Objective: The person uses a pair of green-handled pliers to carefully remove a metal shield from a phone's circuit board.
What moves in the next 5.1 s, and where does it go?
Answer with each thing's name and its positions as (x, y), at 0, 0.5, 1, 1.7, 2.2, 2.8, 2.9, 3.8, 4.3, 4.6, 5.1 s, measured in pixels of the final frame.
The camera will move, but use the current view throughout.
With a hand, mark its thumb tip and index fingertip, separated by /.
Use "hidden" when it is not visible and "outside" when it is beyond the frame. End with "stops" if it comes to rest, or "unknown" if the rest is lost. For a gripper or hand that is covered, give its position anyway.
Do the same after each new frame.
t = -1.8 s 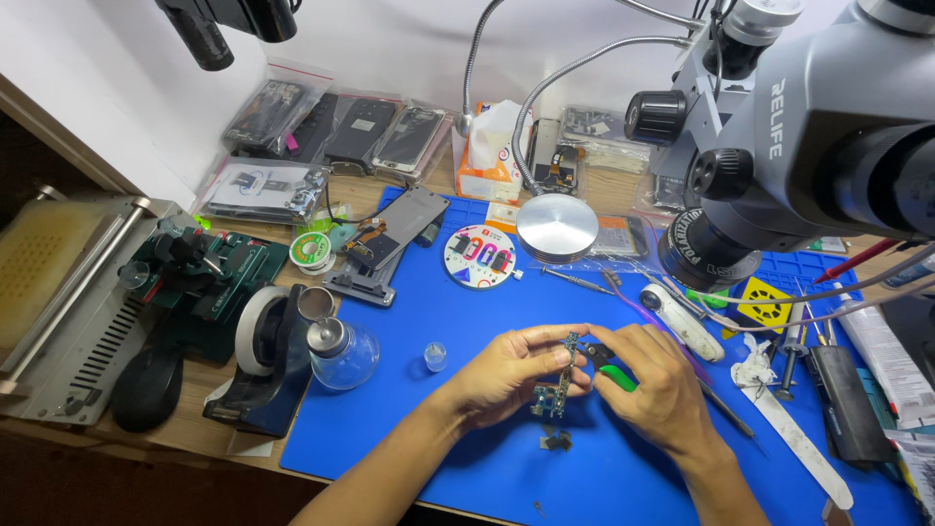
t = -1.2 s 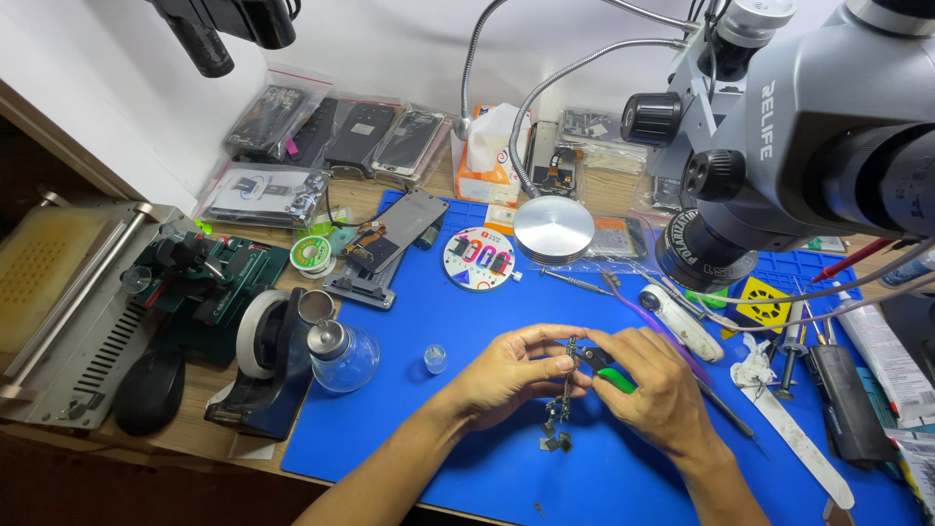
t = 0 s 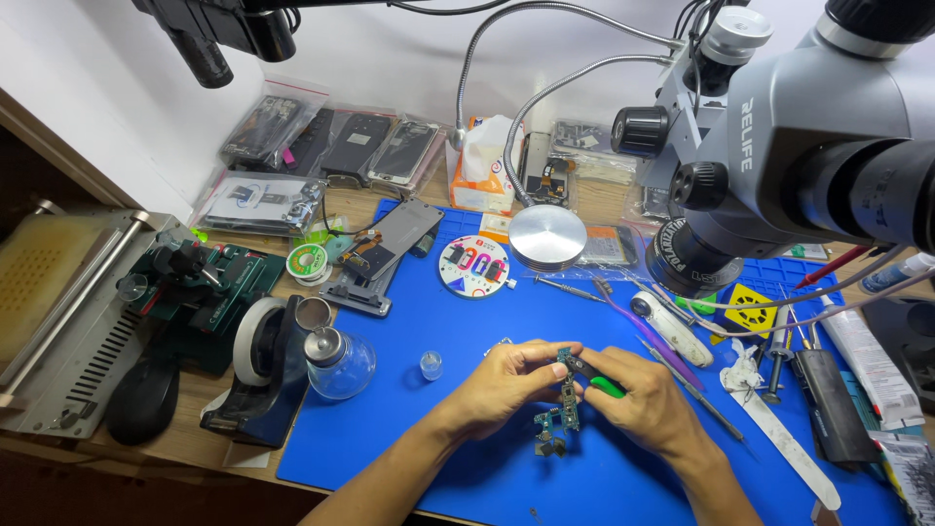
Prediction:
green-handled pliers: (603, 383) (605, 383) (612, 385) (648, 407) (616, 431) (610, 436) (610, 435) (620, 436) (632, 445) (623, 441) (621, 429)
narrow L-shaped phone circuit board: (565, 396) (575, 400) (573, 402) (571, 362) (576, 361) (578, 379) (579, 379) (592, 380) (601, 394) (594, 397) (582, 396)
left hand: (567, 369)/(584, 349) (571, 372)/(587, 355) (571, 380)/(590, 354) (562, 377)/(560, 347) (571, 398)/(563, 360) (570, 420)/(566, 385) (571, 421)/(565, 385) (590, 428)/(578, 386) (598, 432)/(592, 403) (588, 426)/(583, 397) (581, 402)/(591, 374)
right hand: (578, 387)/(571, 355) (580, 388)/(576, 351) (592, 388)/(580, 343) (611, 406)/(621, 362) (589, 424)/(591, 395) (585, 439)/(583, 398) (585, 436)/(583, 402) (593, 439)/(594, 419) (612, 452)/(604, 437) (607, 452)/(591, 442) (606, 443)/(593, 441)

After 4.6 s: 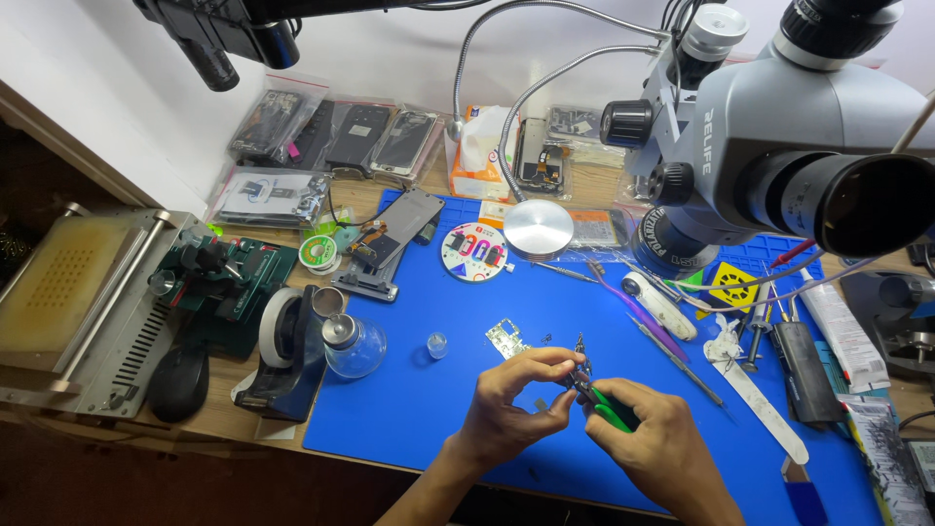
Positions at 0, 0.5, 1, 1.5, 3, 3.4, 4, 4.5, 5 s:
green-handled pliers: (609, 409) (607, 398) (601, 397) (631, 400) (631, 398) (624, 398) (613, 382) stops
narrow L-shaped phone circuit board: (580, 371) (570, 371) (565, 373) (562, 372) (583, 416) (565, 408) (579, 367) stops
left hand: (576, 396)/(570, 372) (570, 376)/(578, 351) (565, 375)/(573, 357) (564, 371)/(572, 335) (584, 394)/(606, 368) (580, 387)/(601, 379) (575, 363)/(587, 381) stops
right hand: (594, 419)/(581, 410) (594, 411)/(583, 410) (588, 406)/(580, 415) (604, 413)/(600, 402) (619, 399)/(616, 377) (613, 399)/(618, 379) (610, 380)/(612, 370) (610, 380)/(611, 365) (609, 376)/(609, 363)

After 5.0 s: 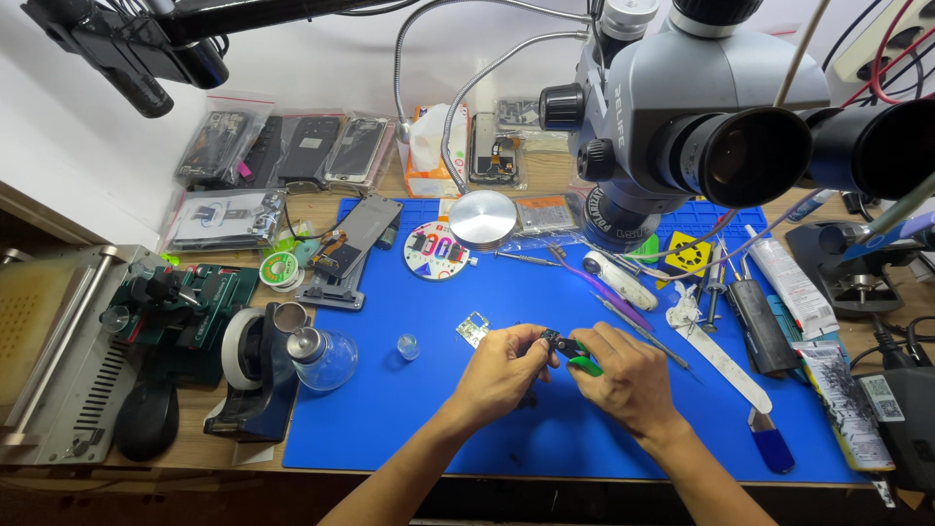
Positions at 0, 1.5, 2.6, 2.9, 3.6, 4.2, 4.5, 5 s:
narrow L-shaped phone circuit board: (548, 348) (547, 360) (554, 374) (548, 370) (549, 375) (557, 383) (547, 369) (549, 372)
left hand: (546, 341)/(561, 358) (544, 340)/(562, 323) (546, 344)/(557, 326) (541, 345)/(557, 329) (541, 348)/(557, 337) (542, 351)/(551, 347) (530, 339)/(534, 328) (537, 346)/(543, 323)
right hand: (578, 354)/(576, 341) (587, 355)/(575, 328) (570, 364)/(568, 344) (574, 366)/(566, 348) (576, 374)/(555, 358) (566, 375)/(546, 375) (572, 365)/(556, 339) (576, 367)/(560, 327)

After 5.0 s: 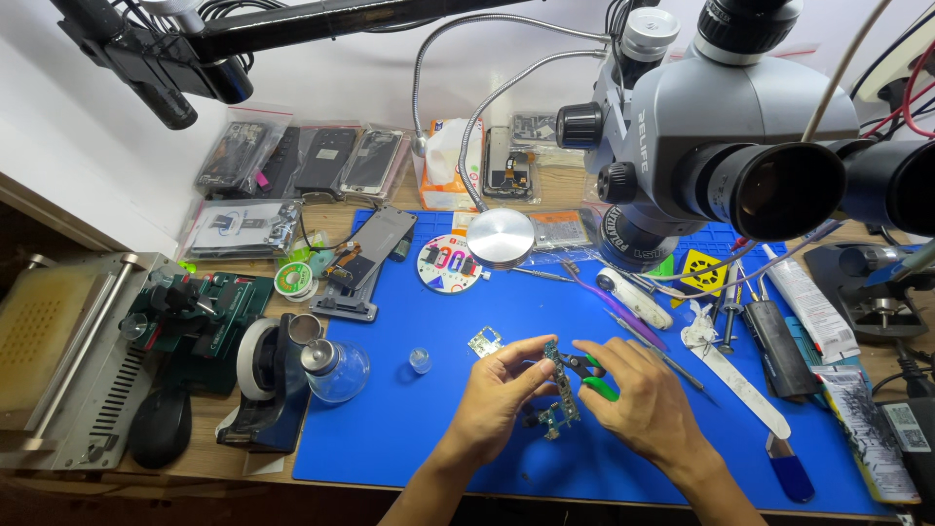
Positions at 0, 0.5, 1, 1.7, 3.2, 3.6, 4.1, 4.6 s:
left hand: (551, 364)/(557, 339) (552, 368)/(560, 347) (551, 359)/(563, 349) (560, 359)/(573, 356) (556, 359)/(566, 337) stops
right hand: (590, 385)/(574, 345) (590, 384)/(573, 347) (584, 382)/(569, 358) (569, 383)/(563, 360) (594, 373)/(579, 333) (595, 378)/(576, 343) (589, 385)/(571, 364) (573, 380)/(569, 388)

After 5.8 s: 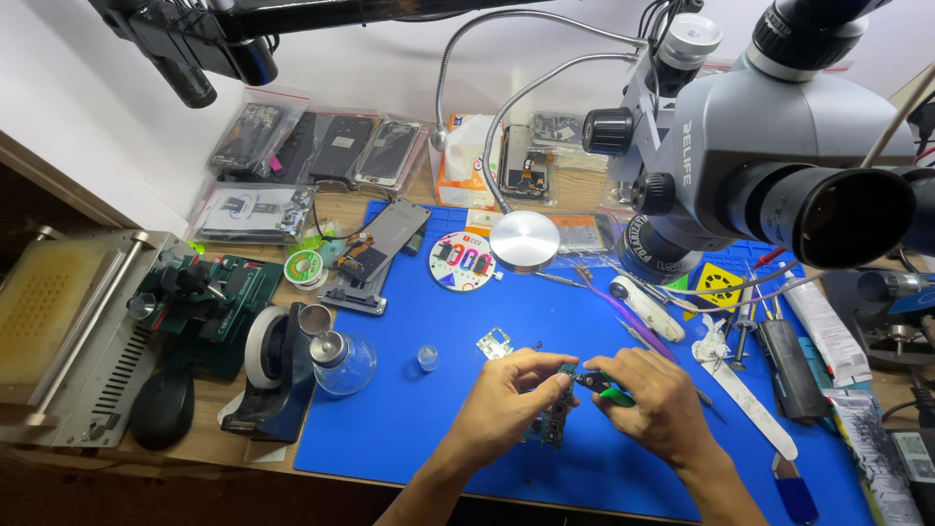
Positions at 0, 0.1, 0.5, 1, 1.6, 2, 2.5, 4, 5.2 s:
green-handled pliers: (611, 389) (610, 389) (596, 374) (586, 356) (593, 378) (593, 378) (596, 368) (578, 426) (579, 417)
narrow L-shaped phone circuit board: (558, 409) (559, 409) (524, 378) (501, 372) (487, 388) (486, 397) (489, 412) (514, 414) (525, 422)
left hand: (569, 379)/(578, 364) (568, 374)/(579, 361) (514, 342)/(524, 334) (481, 351)/(492, 330) (469, 369)/(480, 349) (469, 378)/(481, 357) (469, 389)/(481, 370) (499, 387)/(519, 366) (515, 396)/(529, 373)
right hand: (595, 388)/(590, 366) (591, 382)/(592, 367) (592, 383)/(583, 359) (563, 370)/(571, 322) (560, 318)/(556, 308) (554, 326)/(558, 330) (587, 342)/(580, 335) (566, 432)/(558, 389) (565, 419)/(562, 382)

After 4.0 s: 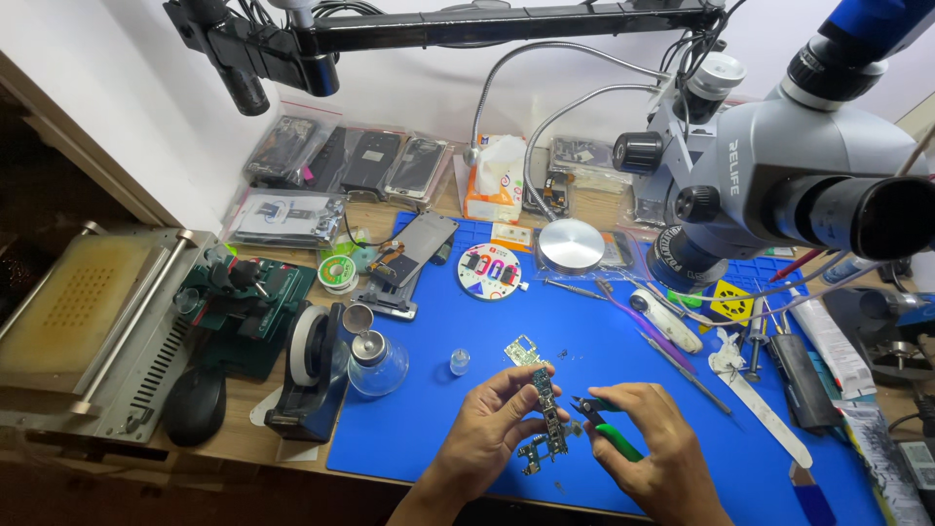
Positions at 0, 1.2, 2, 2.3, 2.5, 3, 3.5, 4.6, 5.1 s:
left hand: (536, 389)/(552, 370) (552, 398)/(561, 378) (556, 397)/(561, 374) (555, 399)/(561, 374) (549, 396)/(556, 371) (538, 389)/(562, 376) (541, 391)/(560, 378) (546, 396)/(560, 381) (547, 398)/(568, 388)
right hand: (597, 436)/(591, 393) (597, 422)/(598, 385) (596, 421)/(597, 385) (595, 412)/(596, 383) (601, 414)/(603, 379) (593, 420)/(590, 384) (591, 423)/(591, 388) (597, 430)/(590, 389) (588, 432)/(589, 401)

